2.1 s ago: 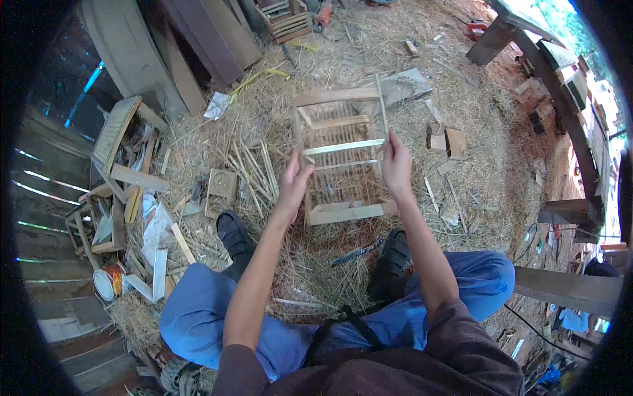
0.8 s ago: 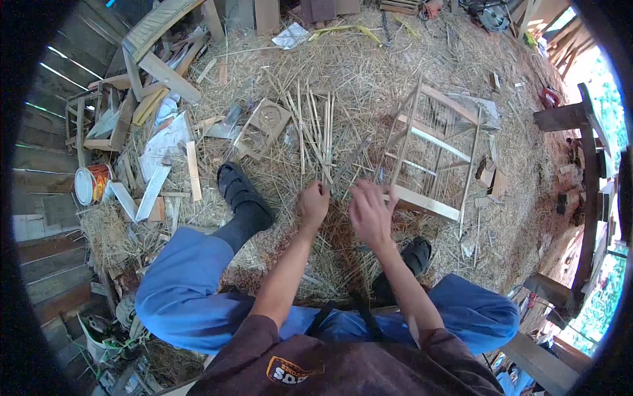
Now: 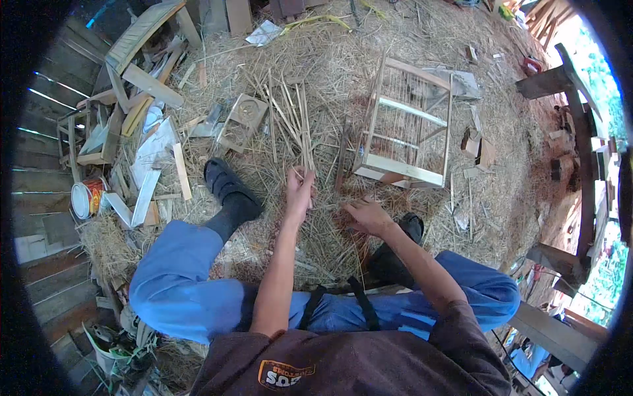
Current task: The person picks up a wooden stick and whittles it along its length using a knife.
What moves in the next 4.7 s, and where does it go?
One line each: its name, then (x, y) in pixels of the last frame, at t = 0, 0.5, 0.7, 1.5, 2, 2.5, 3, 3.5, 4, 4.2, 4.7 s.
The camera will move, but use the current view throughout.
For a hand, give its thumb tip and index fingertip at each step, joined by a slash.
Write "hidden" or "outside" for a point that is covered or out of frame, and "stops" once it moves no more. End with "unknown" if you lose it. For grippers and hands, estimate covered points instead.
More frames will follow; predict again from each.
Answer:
thin wooden stick: (305, 144) (309, 156) (305, 158) (350, 66) outside outside (541, 52) outside outside outside (472, 58)
knife with dark handle: (370, 225) (370, 225) (373, 213) (395, 97) (484, 100) (427, 88) (514, 84) (513, 73) (453, 140) (469, 86) (516, 53)
left hand: (311, 170)/(310, 172) (308, 187)/(305, 187) (311, 184)/(304, 183) (324, 164)/(325, 153) (331, 53)/(364, 84) (432, 104)/(438, 129) (451, 116)/(452, 128) (327, 48)/(334, 32) (351, 27)/(378, 45) (381, 41)/(386, 62) (353, 128)/(344, 142)
right hand: (350, 220)/(342, 203) (357, 220)/(342, 206) (351, 211)/(334, 193) (405, 125)/(403, 105) (506, 135)/(500, 73) (475, 120)/(471, 82) (511, 81)/(517, 75) (497, 77)/(484, 84) (434, 171)/(456, 128) (495, 115)/(499, 110) (547, 78)/(533, 89)

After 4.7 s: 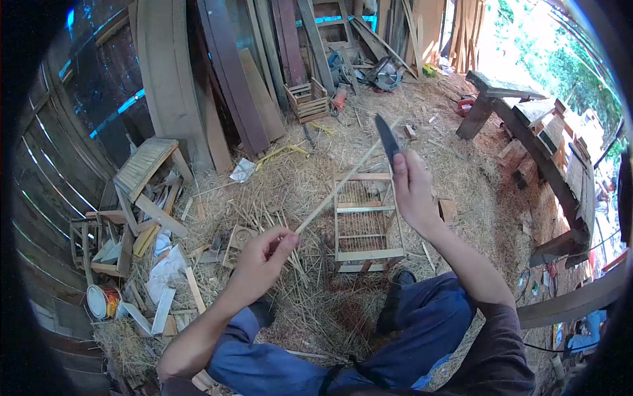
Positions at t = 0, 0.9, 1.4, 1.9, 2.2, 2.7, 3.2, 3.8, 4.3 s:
thin wooden stick: (346, 179) (350, 182) (351, 184) (351, 179) (351, 178) (355, 178) (356, 169) (346, 175) (351, 167)
knife with dark handle: (390, 146) (377, 149) (377, 148) (381, 144) (372, 148) (391, 138) (356, 152) (354, 160) (385, 133)
left hand: (295, 239)/(296, 246) (295, 240)/(295, 244) (302, 238)/(300, 244) (302, 236)/(298, 241) (303, 231)/(301, 239) (309, 232)/(307, 240) (316, 222)/(315, 229) (313, 230)/(312, 224) (310, 229)/(313, 217)
right hand: (400, 156)/(401, 165) (394, 156)/(390, 173) (389, 158)/(384, 177) (395, 146)/(392, 171) (384, 152)/(380, 175) (398, 148)/(392, 167) (368, 162)/(364, 179) (364, 169)/(365, 185) (390, 147)/(386, 166)

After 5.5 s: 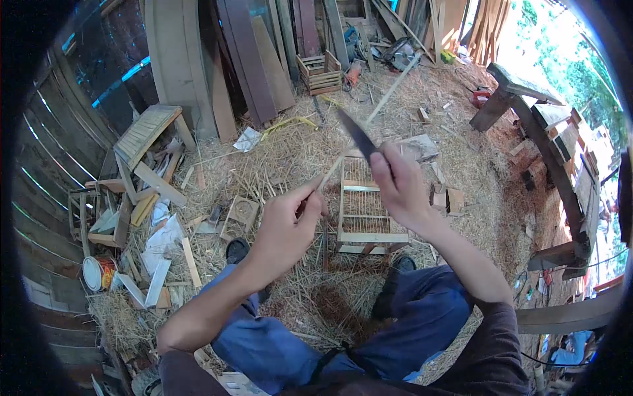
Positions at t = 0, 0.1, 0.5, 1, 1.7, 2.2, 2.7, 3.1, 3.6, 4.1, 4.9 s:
thin wooden stick: (364, 127) (372, 135) (368, 130) (375, 146) (374, 155) (377, 165) (374, 148) (374, 147) (383, 157) (374, 134) (357, 124)
knife with dark handle: (362, 141) (374, 119) (360, 138) (421, 104) (393, 130) (389, 144) (406, 119) (381, 137) (359, 152) (345, 164) (333, 171)
left hand: (323, 197)/(326, 179) (325, 196)/(329, 177) (335, 200)/(344, 181) (326, 215)/(332, 194) (332, 227)/(334, 205) (324, 228)/(324, 215) (324, 220)/(336, 209) (328, 218)/(340, 209) (335, 220)/(346, 213) (333, 207)/(343, 199) (323, 197)/(334, 182)
right hand: (377, 154)/(381, 163) (391, 139)/(392, 152) (385, 146)/(384, 157) (430, 118)/(419, 135) (411, 143)/(404, 155) (404, 165)/(399, 163) (410, 135)/(406, 151) (405, 149)/(401, 162) (387, 168)/(388, 175) (374, 172)/(373, 176) (354, 177)/(360, 190)

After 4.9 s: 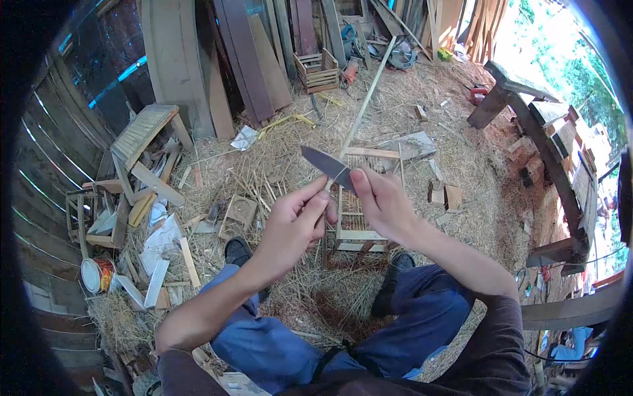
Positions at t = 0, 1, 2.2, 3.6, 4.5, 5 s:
thin wooden stick: (357, 121) (338, 142) (279, 139) (319, 216) (345, 149) (342, 130)
knife with dark handle: (333, 168) (355, 171) (371, 188) (362, 184) (356, 154) (316, 191)
left hand: (324, 194)/(334, 179) (324, 201)/(330, 196) (295, 186)/(304, 187) (292, 223)/(292, 204) (329, 201)/(332, 197) (319, 197)/(328, 201)
right hand: (355, 174)/(360, 187) (339, 199)/(338, 196) (358, 219)/(368, 221) (363, 210)/(370, 202) (340, 189)/(342, 179) (341, 200)/(332, 182)

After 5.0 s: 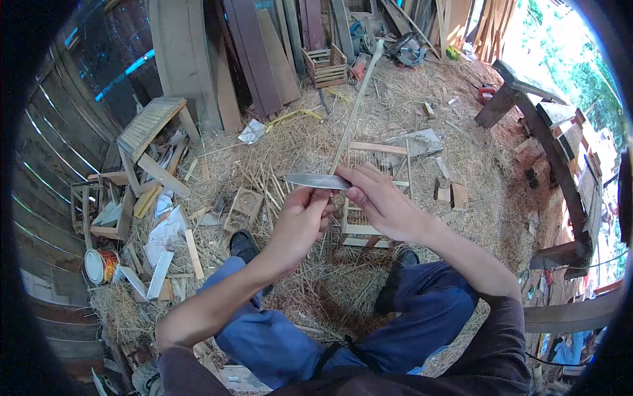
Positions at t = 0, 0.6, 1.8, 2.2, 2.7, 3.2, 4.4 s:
thin wooden stick: (351, 122) (344, 122) (320, 118) (345, 123) (355, 133) (350, 186) (340, 140)
knife with dark handle: (324, 181) (322, 195) (330, 175) (317, 182) (326, 182) (418, 147) (303, 206)
left hand: (327, 187)/(335, 192) (330, 196)/(338, 203) (305, 182)/(315, 192) (327, 196)/(331, 209) (333, 197)/(341, 215) (319, 234)/(328, 244) (322, 215)/(327, 216)
right hand: (349, 191)/(340, 173) (352, 194)/(343, 174) (356, 185)/(354, 164) (345, 195)/(358, 178) (356, 195)/(373, 178) (432, 164)/(444, 162) (339, 221)/(341, 200)

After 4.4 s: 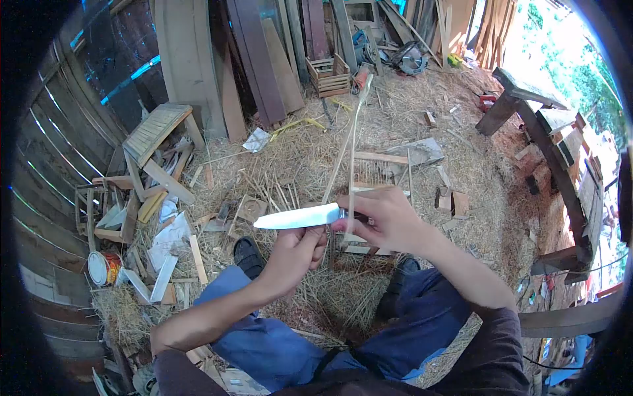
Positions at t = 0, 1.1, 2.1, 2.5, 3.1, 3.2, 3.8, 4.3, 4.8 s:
thin wooden stick: (342, 153) (314, 243) (306, 254) (305, 266) (316, 265) (317, 260) (303, 228) (319, 226) (324, 246)
knife with dark handle: (307, 216) (358, 160) (370, 185) (361, 192) (345, 172) (371, 174) (378, 192) (343, 185) (352, 170)
left hand: (325, 224)/(329, 225) (321, 207)/(329, 202) (329, 205)/(339, 200) (326, 216)/(337, 208) (341, 217)/(348, 213) (343, 213)/(351, 209) (317, 193)/(323, 186) (332, 199)/(339, 182) (333, 211)/(339, 194)
right hand: (341, 230)/(343, 210) (380, 177)/(387, 169) (372, 184)/(384, 185) (359, 196)/(365, 195) (356, 185)/(361, 180) (358, 177)/(364, 175) (370, 209)/(379, 204) (366, 198)/(367, 191) (376, 179)/(385, 170)

